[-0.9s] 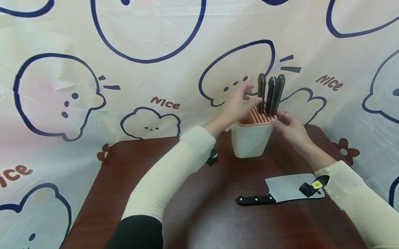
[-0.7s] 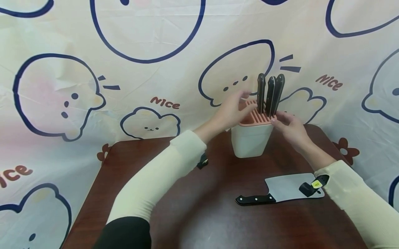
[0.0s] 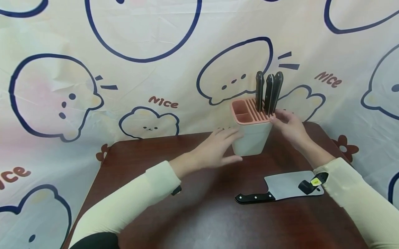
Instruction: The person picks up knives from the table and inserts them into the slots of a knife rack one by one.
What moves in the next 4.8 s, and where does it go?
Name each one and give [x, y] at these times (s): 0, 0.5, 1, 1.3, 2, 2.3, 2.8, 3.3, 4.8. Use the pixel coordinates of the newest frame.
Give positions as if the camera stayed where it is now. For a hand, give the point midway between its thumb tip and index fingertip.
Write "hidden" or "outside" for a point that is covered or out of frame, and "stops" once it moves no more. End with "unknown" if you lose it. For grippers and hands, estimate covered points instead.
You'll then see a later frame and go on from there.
cleaver with black handle: [281, 188] [281, 188] [281, 188] [281, 188] [282, 189] [277, 188] [267, 188] [254, 180] [219, 129]
left hand: [238, 147] [242, 178] [244, 191] [245, 200] [241, 199] [237, 195] [226, 190] [218, 174] [199, 88]

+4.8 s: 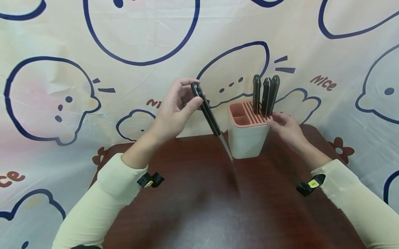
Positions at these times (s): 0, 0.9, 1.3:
cleaver with black handle: [217, 131] [224, 86] [230, 74]
left hand: [197, 91] [216, 30] [221, 17]

